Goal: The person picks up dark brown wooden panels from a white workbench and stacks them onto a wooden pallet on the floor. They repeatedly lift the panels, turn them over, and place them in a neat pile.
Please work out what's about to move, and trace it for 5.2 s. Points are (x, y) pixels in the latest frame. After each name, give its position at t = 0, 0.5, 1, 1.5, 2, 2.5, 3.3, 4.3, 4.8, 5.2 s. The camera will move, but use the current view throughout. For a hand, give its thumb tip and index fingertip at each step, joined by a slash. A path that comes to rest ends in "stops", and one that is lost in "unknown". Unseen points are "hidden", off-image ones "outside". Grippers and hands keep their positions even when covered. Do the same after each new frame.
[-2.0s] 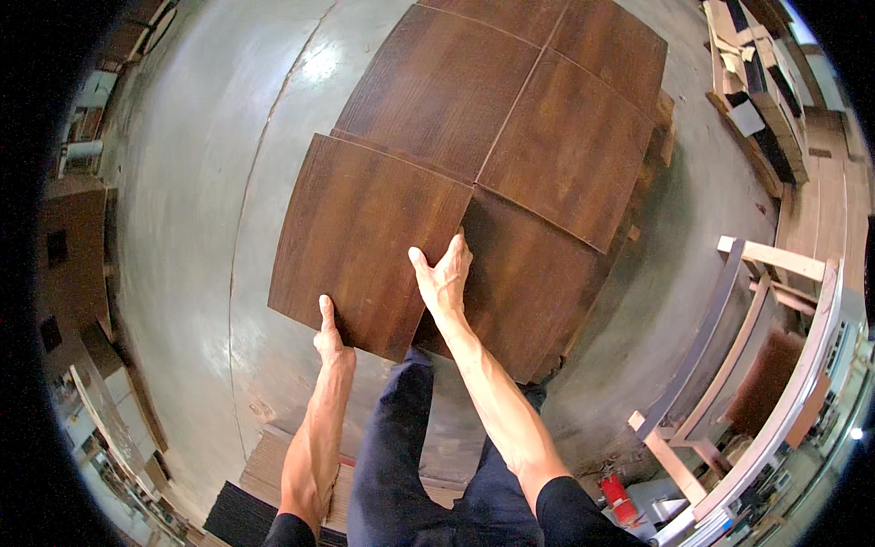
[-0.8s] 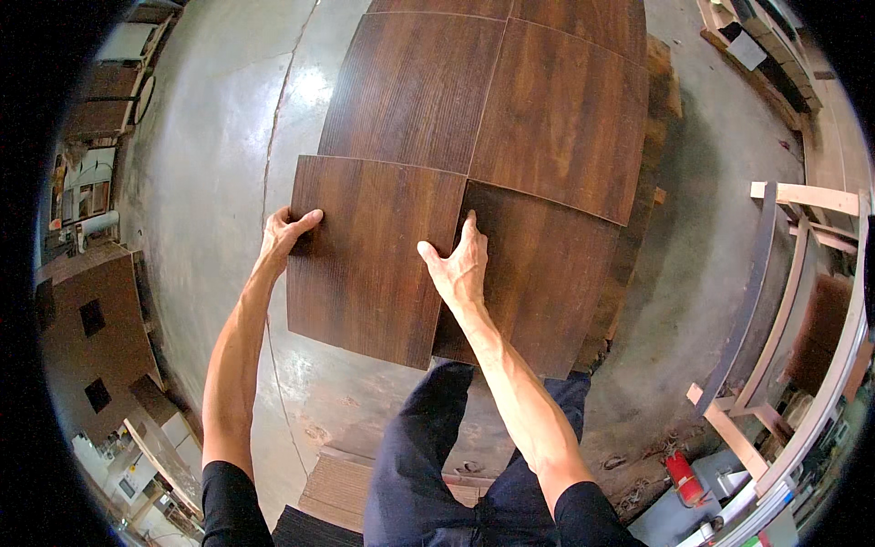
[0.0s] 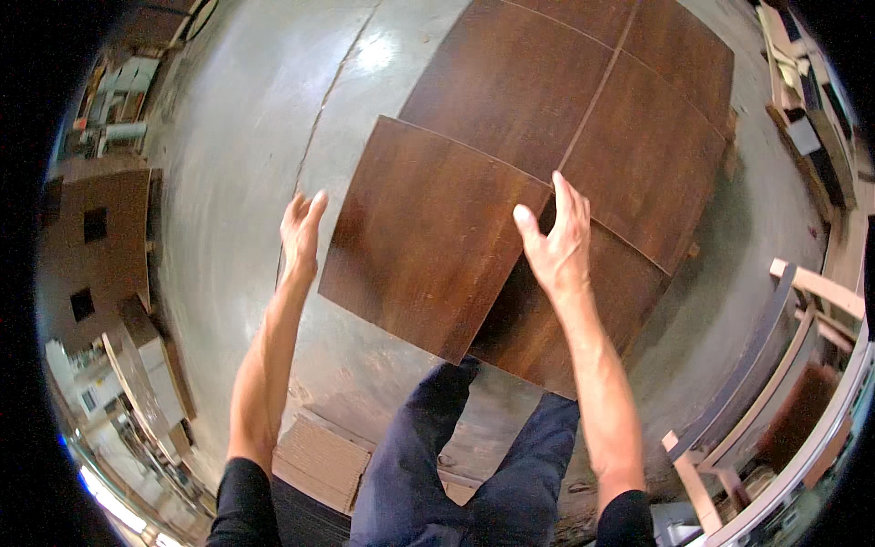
left hand: (321, 206)/(305, 203) (431, 314)/(430, 306) (428, 339)/(425, 334) (436, 487)/(432, 493) (713, 453)/(709, 458) (812, 440)/(809, 436) (764, 541)/(769, 528) (808, 484)/(808, 471) unknown
right hand: (515, 211)/(557, 174) (495, 175)/(509, 160) (581, 353)/(598, 327) (592, 522)/(597, 506) outside/(738, 541) outside outside (762, 532)/(757, 525) unknown

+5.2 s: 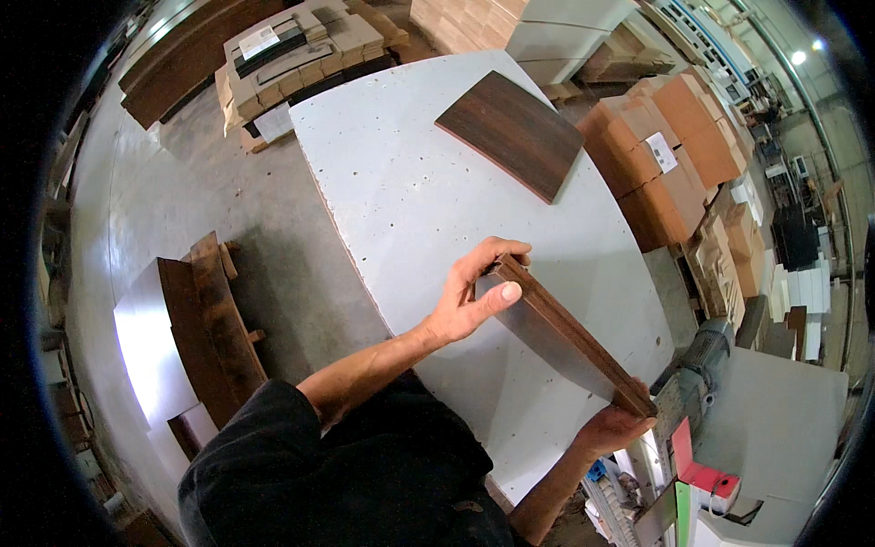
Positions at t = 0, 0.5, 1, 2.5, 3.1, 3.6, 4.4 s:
stack of dark brown wooden panels: (563, 338) (588, 329) (582, 327) (527, 317) (523, 308) (546, 288) (543, 284)
dark brown wooden panel: hidden (699, 482) (699, 482) (643, 347) hidden hidden hidden
left hand: (521, 296)/(526, 254) (529, 248)/(530, 231) (493, 230)/(490, 207) (450, 240)/(445, 215) (460, 275)/(469, 226) (492, 243)/(487, 199) (507, 225)/(499, 185)
right hand: (652, 420)/(646, 386) (672, 406)/(656, 374) (640, 400)/(643, 376) (656, 420)/(642, 411) (619, 393)/(618, 364) (644, 380)/(655, 352) (647, 354)/(661, 335)

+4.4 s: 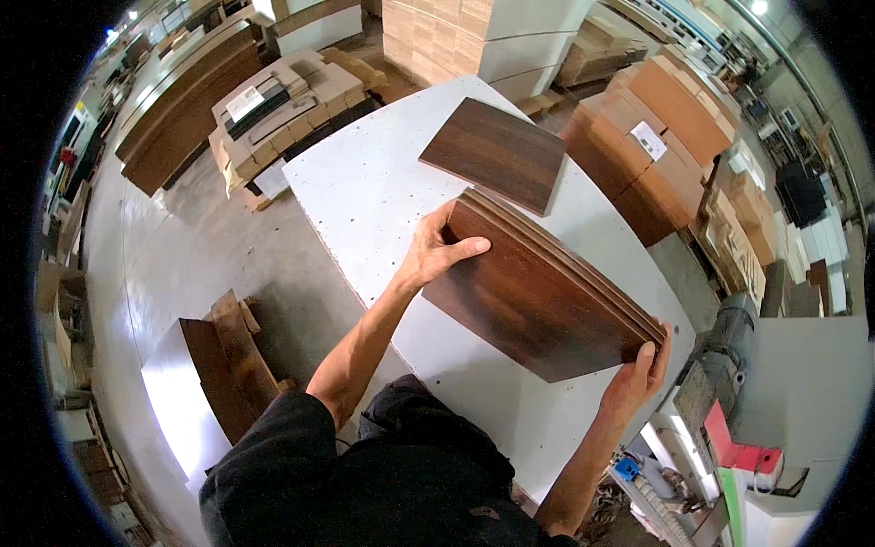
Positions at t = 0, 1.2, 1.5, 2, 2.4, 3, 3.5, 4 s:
stack of dark brown wooden panels: (536, 294) (541, 324) (555, 340) (537, 322) (534, 319) (537, 321) (537, 326) (539, 311)
dark brown wooden panel: hidden (720, 479) (720, 479) (685, 440) (662, 400) (680, 341) (591, 283) (567, 290)
left hand: (489, 244)/(479, 208) (446, 244)/(455, 222) (446, 220)/(456, 208) (467, 271)/(454, 223) (459, 271)/(441, 231) (466, 268)/(451, 236) (462, 278)/(462, 210) (481, 270)/(481, 212)
right hand: (653, 345)/(666, 323) (639, 388)/(631, 367) (647, 400)/(628, 367) (695, 460)/(708, 472) (682, 443)/(682, 444) (713, 403)/(701, 407) (608, 379)/(617, 363) (599, 383)/(601, 370)

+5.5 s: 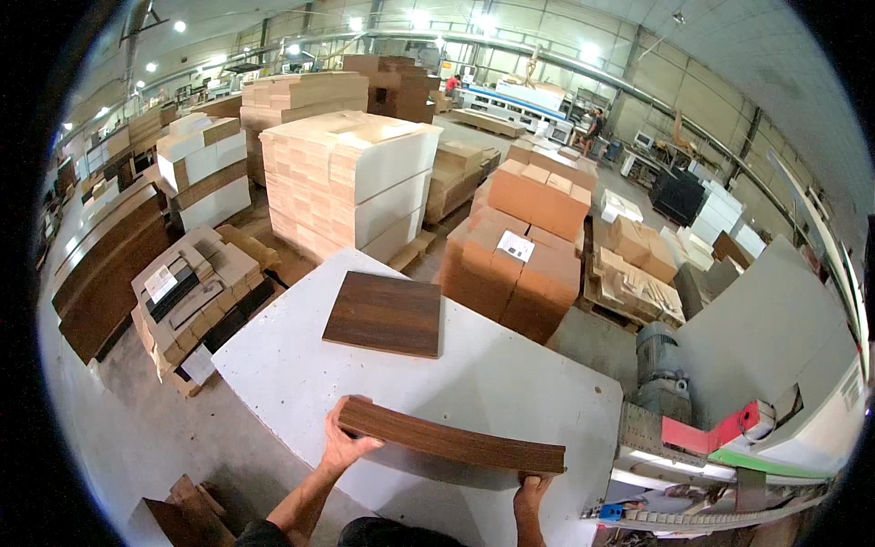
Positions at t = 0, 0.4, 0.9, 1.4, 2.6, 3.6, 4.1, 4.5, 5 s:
stack of dark brown wooden panels: (448, 443) (448, 449) (459, 449) (444, 446) (397, 441) (452, 444) (449, 450) (482, 446) outside
dark brown wooden panel: (751, 490) (751, 490) (751, 490) (751, 490) (609, 442) hidden hidden hidden hidden
left hand: (384, 444)/(366, 403) (387, 453)/(358, 395) (393, 446)/(379, 408) (347, 423)/(332, 398) (317, 415)/(314, 404) (386, 447)/(365, 396) (393, 463)/(365, 393) (407, 467)/(380, 415) outside
right hand: (527, 472)/(545, 456) (538, 474)/(544, 445) (528, 478)/(547, 471) (523, 474)/(527, 449) (646, 470)/(640, 473) (541, 467)/(543, 455) (548, 487)/(539, 462) (545, 475)/(562, 463) (469, 515)/(475, 489)

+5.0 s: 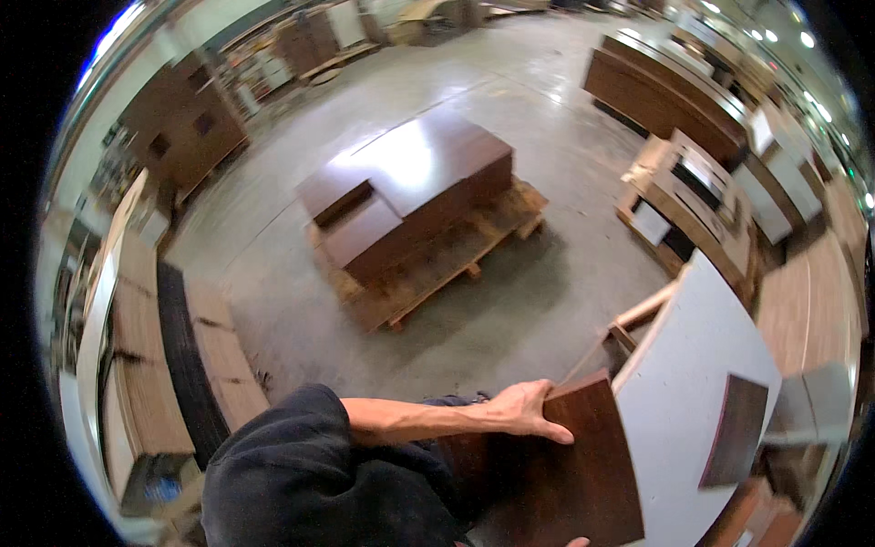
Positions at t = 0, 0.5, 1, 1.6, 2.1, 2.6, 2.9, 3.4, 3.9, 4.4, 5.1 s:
stack of dark brown wooden panels: (550, 472) (355, 354) (218, 260) (193, 185) (207, 150) (221, 124) (243, 101) (291, 78) (327, 80) (367, 105) (385, 141)
left hand: (566, 440)/(551, 390) (314, 323)/(320, 311) (198, 266)/(203, 270) (178, 210)/(181, 226) (193, 171)/(195, 181) (214, 134)/(217, 141) (233, 108)/(233, 116) (293, 76)/(295, 82) (343, 71)/(347, 78) (388, 101)/(393, 106) (407, 136)/(417, 139)
right hand: (576, 518)/(589, 522) (430, 395)/(461, 403) (259, 246)/(291, 249) (219, 170)/(236, 178) (224, 141)/(240, 150) (237, 121)/(248, 132) (258, 103)/(269, 117) (300, 86)/(305, 101) (320, 104)/(323, 119) (351, 127)/(351, 145) (354, 144)/(348, 155)

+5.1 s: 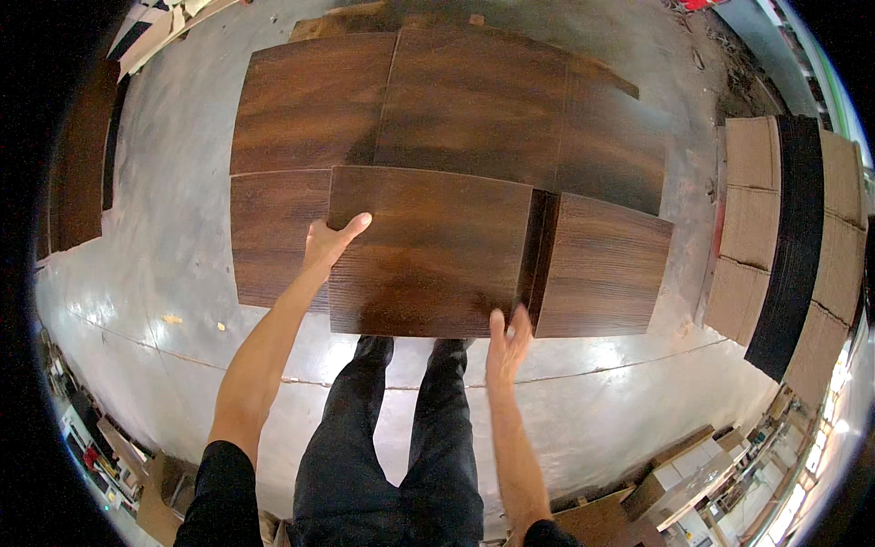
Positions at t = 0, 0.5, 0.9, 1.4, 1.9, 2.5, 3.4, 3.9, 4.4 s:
stack of dark brown wooden panels: (604, 268) (604, 268) (604, 268) (604, 268) (598, 272) (594, 264) (603, 276) (601, 274) (588, 262)
stack of dark brown wooden panels: (428, 252) (453, 256) (459, 257) (494, 267) (507, 276) (507, 276) (507, 276) (507, 276) (400, 230)
left hand: (369, 218)/(344, 224) (394, 222)/(365, 233) (393, 222)/(359, 236) (501, 173)/(490, 129) (569, 214)/(558, 186) (567, 214)/(558, 189) (647, 228)/(633, 207) (594, 214)/(598, 177) (336, 265)/(326, 266)
right hand: (498, 314)/(519, 307) (511, 317)/(492, 312) (510, 316)/(494, 309) (523, 315)/(519, 309) (529, 305)/(523, 315) (527, 307)/(521, 316) (613, 308)/(594, 311) (651, 321)/(641, 317) (642, 302)/(627, 302)

